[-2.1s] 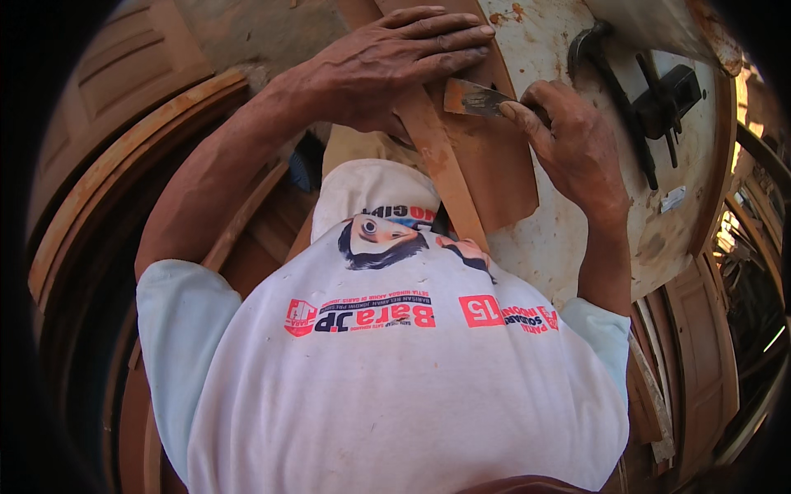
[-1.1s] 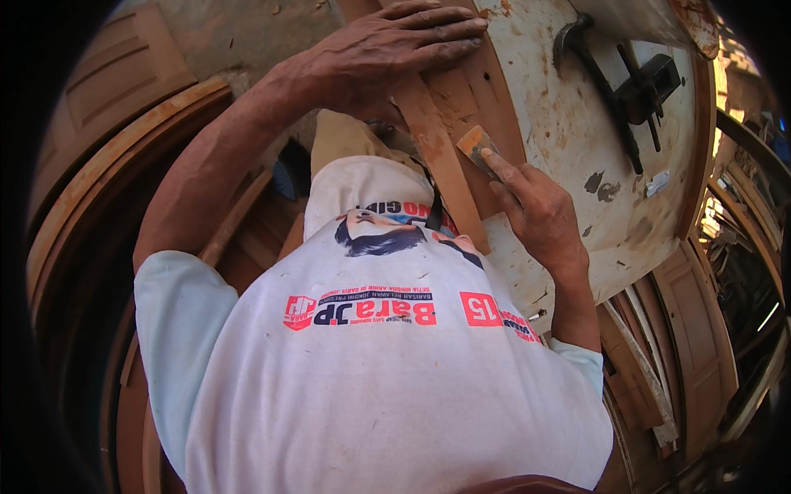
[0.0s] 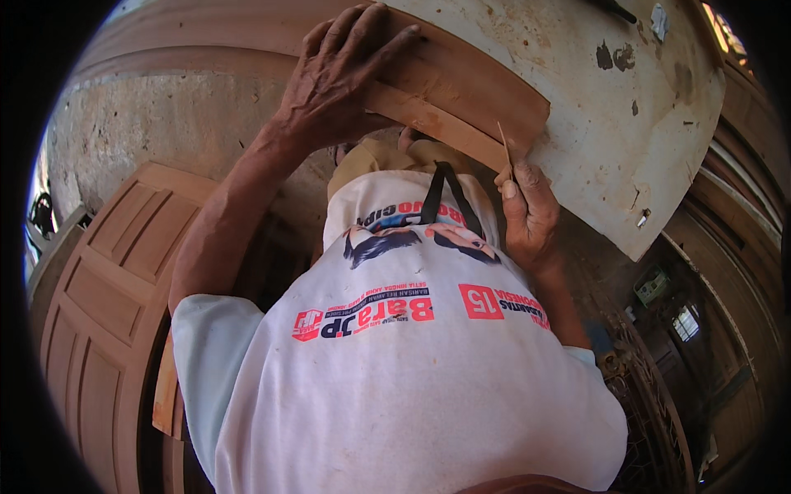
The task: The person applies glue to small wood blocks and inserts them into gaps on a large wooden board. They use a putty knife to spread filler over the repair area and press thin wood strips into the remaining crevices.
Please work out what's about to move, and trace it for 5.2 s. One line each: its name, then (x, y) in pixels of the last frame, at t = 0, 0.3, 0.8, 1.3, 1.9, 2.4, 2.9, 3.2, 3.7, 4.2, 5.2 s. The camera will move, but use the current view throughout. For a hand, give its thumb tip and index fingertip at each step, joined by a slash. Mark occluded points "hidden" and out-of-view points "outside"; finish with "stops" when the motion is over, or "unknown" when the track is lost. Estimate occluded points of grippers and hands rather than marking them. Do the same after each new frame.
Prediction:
putty knife with yellow handle: (508, 158) (478, 169) (471, 149) (444, 211) (407, 194) (509, 143) (493, 94) (448, 75) (386, 90) (369, 90) (338, 76)
left hand: (400, 120)/(410, 21) (402, 108)/(429, 18) (407, 116)/(447, 47) (400, 118)/(445, 58) (404, 110)/(451, 50) (408, 117)/(448, 52) (387, 128)/(396, 32) (373, 126)/(376, 39) (356, 133)/(342, 36) (346, 145)/(332, 40) (332, 122)/(312, 28)
right hand: (510, 184)/(511, 143) (459, 181)/(486, 155) (439, 164)/(474, 146) (448, 221)/(440, 196) (407, 200)/(394, 206) (512, 157)/(518, 122) (514, 96)/(515, 78) (472, 74)/(471, 60) (398, 68)/(391, 48) (380, 62)/(366, 39) (351, 55)/(353, 22)

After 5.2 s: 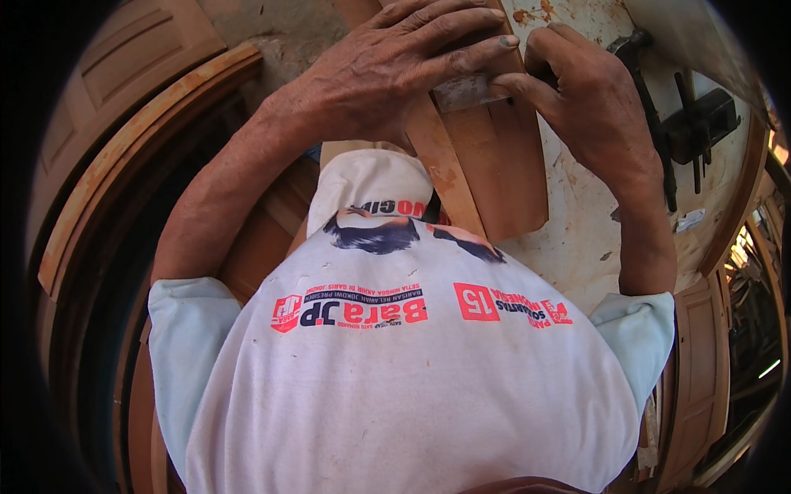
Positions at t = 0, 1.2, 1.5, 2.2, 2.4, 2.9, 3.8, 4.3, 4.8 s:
putty knife with yellow handle: (480, 90) (482, 107) (489, 123) (490, 129) (482, 110) (484, 133) (485, 117) (504, 106) (496, 120)
left hand: (427, 115)/(515, 35) (433, 106)/(512, 32) (431, 104)/(513, 33) (432, 101)/(516, 35) (428, 96)/(513, 31) (440, 132)/(508, 34) (429, 108)/(510, 27) (424, 112)/(510, 27) (425, 117)/(507, 16)
right hand: (509, 88)/(544, 70) (506, 96)/(543, 77) (516, 111)/(540, 87) (519, 120)/(542, 95) (508, 98)/(543, 78) (512, 125)/(535, 97) (506, 106)/(549, 92) (526, 107)/(559, 99) (520, 121)/(554, 116)

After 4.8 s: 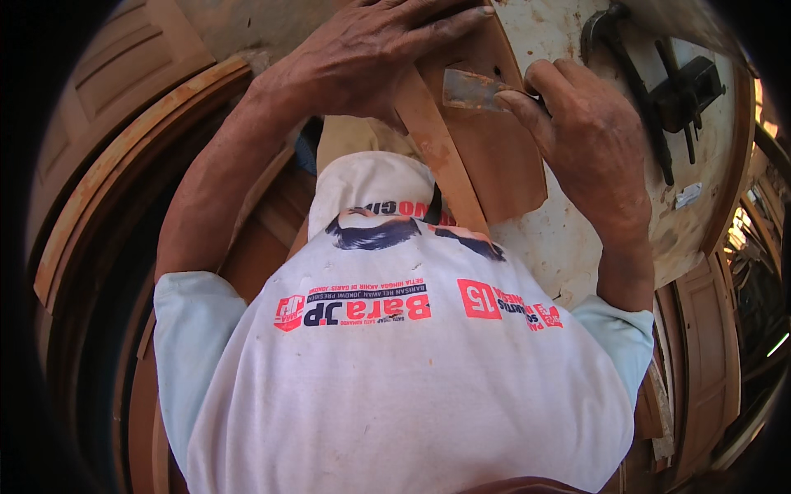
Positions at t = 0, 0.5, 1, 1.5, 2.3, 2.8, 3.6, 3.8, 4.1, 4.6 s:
putty knife with yellow handle: (489, 95) (533, 92) (567, 113) (578, 131) hidden hidden hidden (604, 164) stops
small white glue bottle: hidden hidden hidden hidden hidden hidden hidden hidden (555, 62) (498, 97)
left hand: (418, 108)/(488, 1) (420, 103)/outside (405, 91)/outside (398, 119)/(468, 15) (410, 84)/(479, 21) (428, 77)/(488, 32) (418, 85)/(494, 24) (420, 80)/(491, 18) (403, 108)/(486, 4) (414, 93)/outside
right hand: (513, 101)/(545, 92) (548, 101)/(575, 99) (574, 122)/(589, 135) (585, 114)/(598, 109) unknown

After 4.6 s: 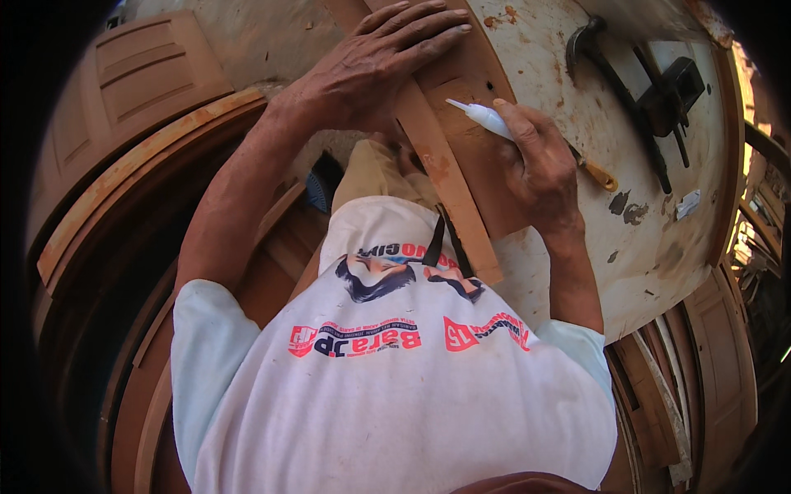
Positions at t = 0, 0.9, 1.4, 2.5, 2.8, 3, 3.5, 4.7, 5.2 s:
small white glue bottle: (491, 120) (499, 112) (481, 112) (478, 115) (475, 114) (474, 115) (475, 117) (483, 129) (482, 131)
left hand: (418, 124)/(463, 21) (408, 127)/(463, 28) (413, 127)/(462, 20) (400, 126)/(465, 23) unknown
right hand: (500, 139)/(500, 101) (512, 131)/(508, 95) (500, 137)/(484, 94) (503, 139)/(481, 99) (500, 134)/(476, 98) (501, 134)/(476, 98) (508, 137)/(477, 102) (514, 147)/(488, 114) (514, 147)/(488, 116)

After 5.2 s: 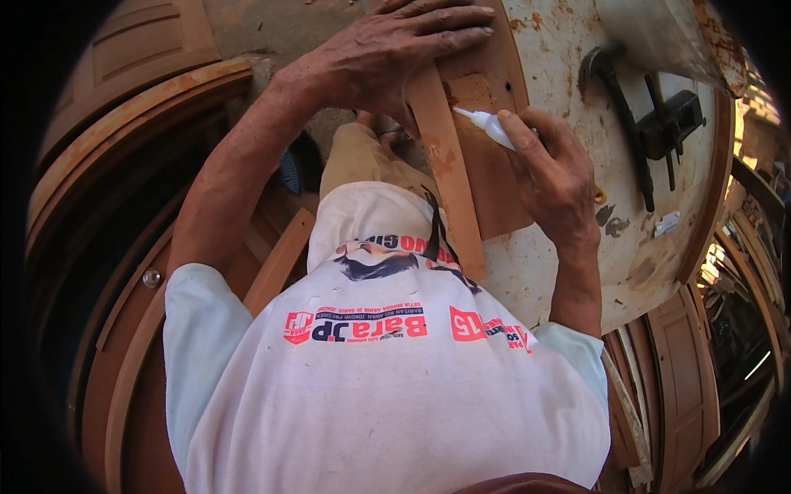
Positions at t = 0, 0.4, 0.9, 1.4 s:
small white glue bottle: (498, 130) (498, 137) (500, 139) (499, 146)
right hand: (520, 149)/(504, 115) (515, 155)/(504, 122) (517, 159)/(507, 125) (516, 164)/(507, 131)

